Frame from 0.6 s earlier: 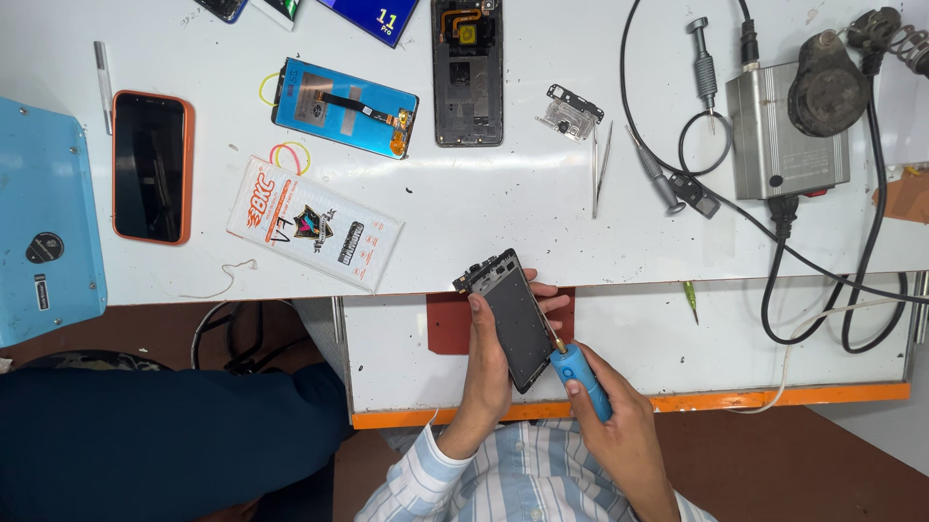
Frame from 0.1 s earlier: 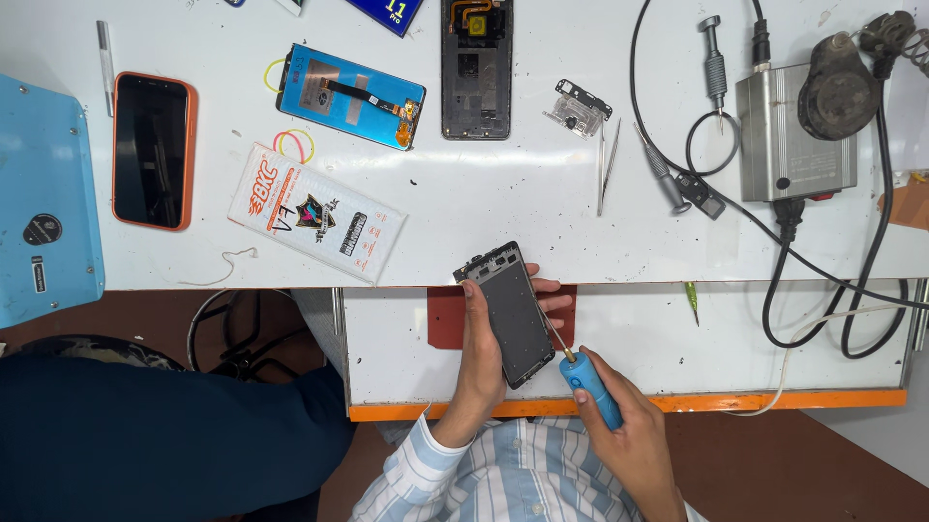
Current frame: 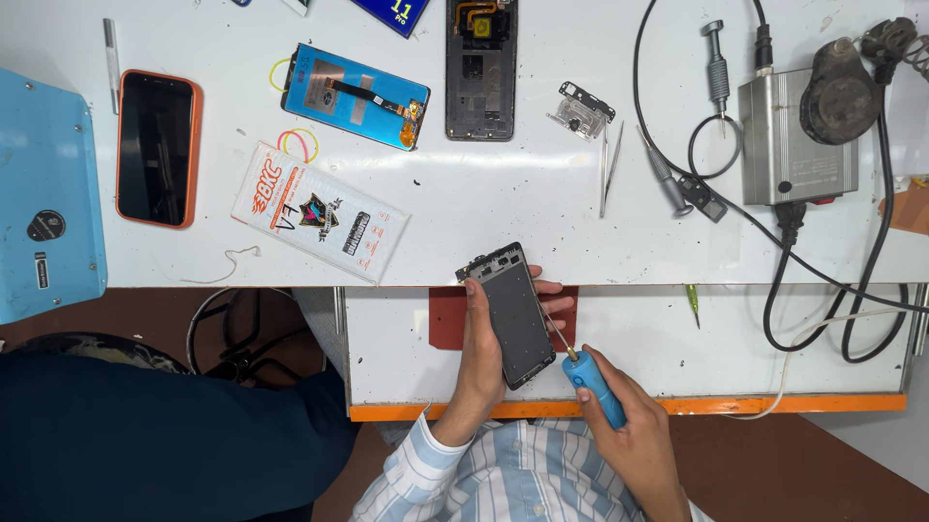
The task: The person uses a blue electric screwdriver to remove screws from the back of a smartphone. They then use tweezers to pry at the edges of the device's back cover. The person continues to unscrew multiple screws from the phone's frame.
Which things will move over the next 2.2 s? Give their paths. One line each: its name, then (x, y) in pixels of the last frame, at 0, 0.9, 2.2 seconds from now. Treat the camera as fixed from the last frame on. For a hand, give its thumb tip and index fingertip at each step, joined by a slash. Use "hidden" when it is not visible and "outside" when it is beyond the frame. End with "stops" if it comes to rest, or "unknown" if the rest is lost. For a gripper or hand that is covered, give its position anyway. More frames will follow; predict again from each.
black smartphone frame: (509, 315) (507, 315) (506, 274)
blue electric screwdriver: (591, 386) (585, 215) (615, 215)
thin green-handled tool: (692, 299) (692, 299) (685, 391)
left hand: (468, 285)/(539, 271) (487, 282)/(518, 252) (509, 245)/(522, 227)
right hand: (579, 386)/(591, 349) (575, 224)/(599, 181) (644, 367)/(654, 367)

